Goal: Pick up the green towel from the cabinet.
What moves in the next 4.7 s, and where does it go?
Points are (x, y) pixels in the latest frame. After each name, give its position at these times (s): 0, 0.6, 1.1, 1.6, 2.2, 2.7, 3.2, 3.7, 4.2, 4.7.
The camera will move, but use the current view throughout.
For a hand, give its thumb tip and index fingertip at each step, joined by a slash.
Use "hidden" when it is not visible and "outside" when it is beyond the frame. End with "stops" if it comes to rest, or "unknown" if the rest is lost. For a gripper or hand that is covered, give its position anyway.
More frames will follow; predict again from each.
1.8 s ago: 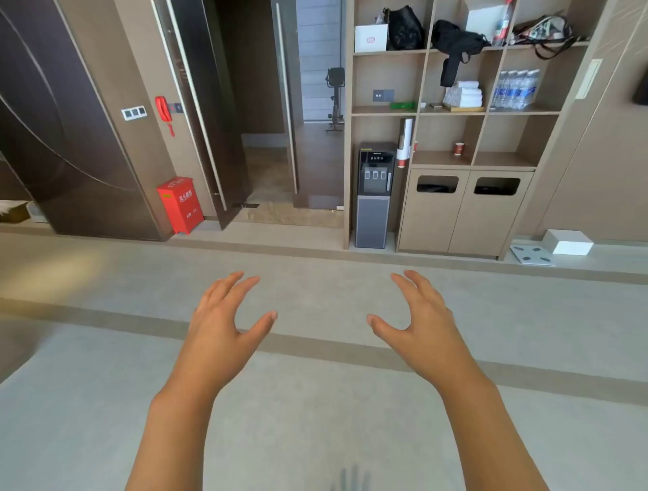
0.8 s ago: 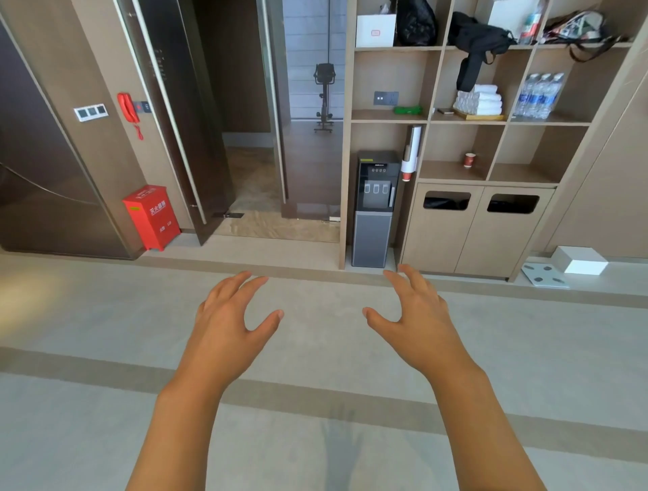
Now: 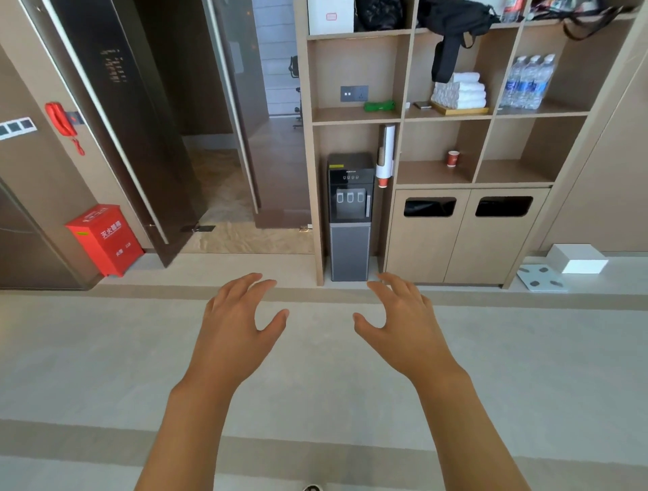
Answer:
left hand: (283, 308)/(272, 279) (283, 217)/(280, 202) (281, 192)/(279, 181) (311, 160)/(308, 151) (339, 142)/(337, 135) (335, 121)/(334, 114) (343, 112)/(343, 107) (361, 104)/(360, 97) (369, 106)/(368, 99) (369, 111)/(370, 107)
right hand: (353, 311)/(367, 279) (334, 221)/(346, 206) (322, 196)/(332, 183) (344, 164)/(350, 155) (366, 151)/(371, 144) (356, 128)/(361, 123) (360, 117)/(365, 112) (370, 108)/(373, 102) (373, 107)/(377, 101) (372, 108)/(376, 106)

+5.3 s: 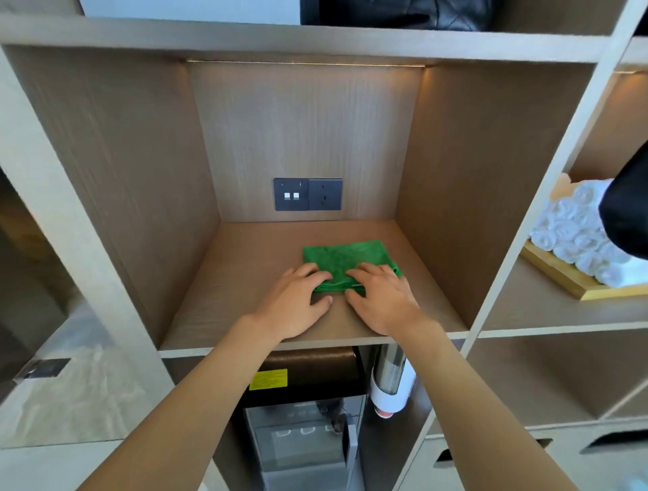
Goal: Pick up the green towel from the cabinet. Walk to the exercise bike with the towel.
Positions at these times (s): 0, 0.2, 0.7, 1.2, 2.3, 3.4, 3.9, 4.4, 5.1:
green towel: (349, 264) (343, 288) (326, 319) (335, 327) (178, 474) hidden hidden hidden hidden
left hand: (331, 296)/(331, 274) (316, 325)/(319, 300) (289, 336)/(296, 315) (278, 357)/(274, 335) outside unknown
right hand: (346, 287)/(347, 269) (341, 318)/(339, 297) (330, 325)/(328, 299) (323, 353)/(316, 317) (209, 486)/(184, 462) unknown

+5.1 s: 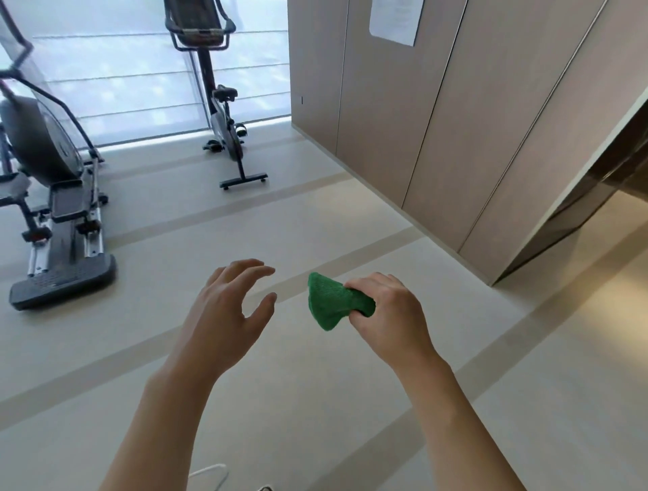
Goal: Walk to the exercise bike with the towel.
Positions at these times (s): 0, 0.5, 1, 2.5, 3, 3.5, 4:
green towel: (336, 300) (234, 250) (212, 192) (179, 103) (183, 91) (216, 79) (222, 73)
left hand: (270, 296)/(271, 273) (200, 246)/(199, 225) (211, 200)/(207, 182) (162, 101)/(159, 91) (172, 93)/(169, 85) (206, 80)/(205, 73) (213, 75)/(213, 68)
right hand: (357, 313)/(345, 289) (255, 256)/(239, 237) (226, 196)/(212, 183) (188, 106)/(181, 97) (193, 96)/(186, 89) (223, 83)/(218, 77) (228, 78)/(224, 71)

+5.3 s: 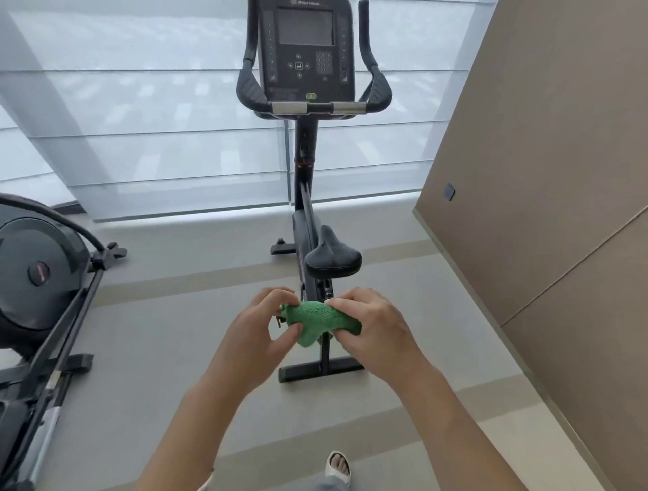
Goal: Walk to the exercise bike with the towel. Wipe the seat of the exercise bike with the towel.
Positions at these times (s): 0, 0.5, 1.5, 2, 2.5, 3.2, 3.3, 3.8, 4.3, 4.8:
green towel: (319, 320) (328, 246) (305, 209) (329, 235) (326, 242) (323, 234) (324, 233) (333, 254) (321, 226) (336, 251)
left hand: (300, 329)/(300, 308) (319, 243)/(319, 234) (302, 191)/(305, 180) (306, 231)/(311, 220) (304, 246)/(311, 241) (295, 250)/(302, 246) (296, 251)/(303, 247) (299, 249)/(305, 246) (303, 254)/(312, 248) (312, 265)/(316, 253)
right hand: (338, 327)/(328, 303) (341, 258)/(331, 240) (324, 221)/(318, 214) (344, 237)/(340, 232) (321, 241)/(324, 230) (317, 230)/(315, 229) (316, 230)/(315, 227) (337, 259)/(337, 252) (320, 222)/(322, 221) (337, 254)/(339, 248)

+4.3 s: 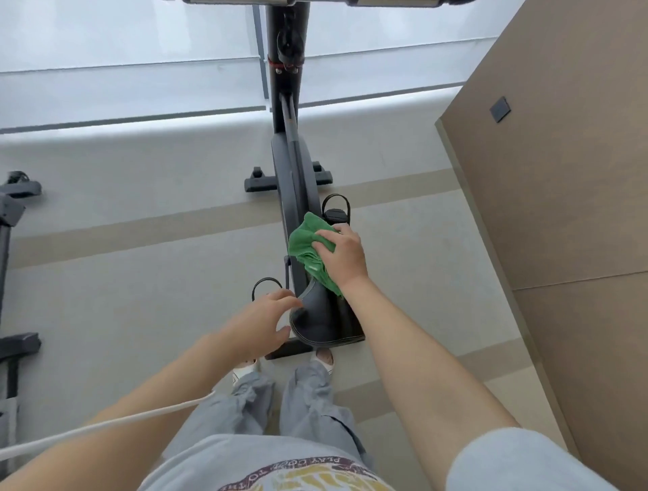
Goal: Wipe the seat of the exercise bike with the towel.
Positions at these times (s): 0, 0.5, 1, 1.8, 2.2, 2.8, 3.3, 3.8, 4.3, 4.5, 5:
green towel: (318, 250) (342, 305) (325, 261) (332, 261) (322, 252) (312, 246) (328, 265) (313, 245) (358, 316) (358, 312) (351, 290)
left hand: (288, 326)/(302, 305) (303, 343)/(309, 312) (309, 340)/(308, 314) (306, 339)/(305, 315) (307, 338)/(306, 316) (306, 336)/(305, 314) stops
right hand: (317, 245)/(319, 236) (344, 312)/(348, 300) (322, 264)/(326, 250) (304, 259)/(335, 236) (303, 259)/(321, 234) (307, 244)/(312, 239) (305, 271)/(330, 234) (303, 249)/(301, 243) (343, 329)/(353, 300) (340, 320)/(357, 293) (342, 285)/(355, 276)

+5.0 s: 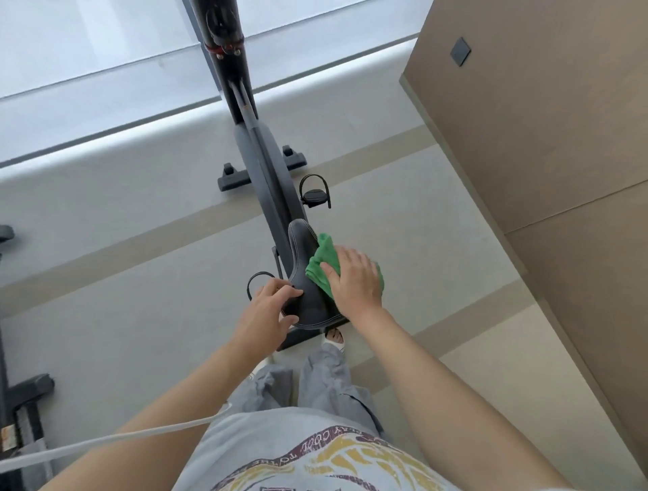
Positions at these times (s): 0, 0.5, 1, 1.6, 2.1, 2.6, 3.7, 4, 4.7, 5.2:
green towel: (335, 266) (330, 270) (341, 268) (330, 298) (294, 288) (301, 308) (321, 302) (330, 287) (274, 220) (110, 176)
left hand: (294, 319)/(297, 295) (285, 327)/(293, 305) (285, 328)/(292, 304) (267, 322)/(277, 302) (219, 324)/(233, 309) (218, 332)/(233, 325) (258, 302)/(276, 299) (249, 295)/(267, 290) (167, 230)/(187, 219) outside
right hand: (324, 263)/(336, 251) (318, 266)/(327, 248) (342, 254)/(346, 255) (309, 317)/(311, 288) (264, 298)/(280, 293) (296, 336)/(280, 321) (328, 324)/(306, 310) (333, 300)/(316, 278) (283, 220)/(275, 205) (119, 182)/(110, 150)

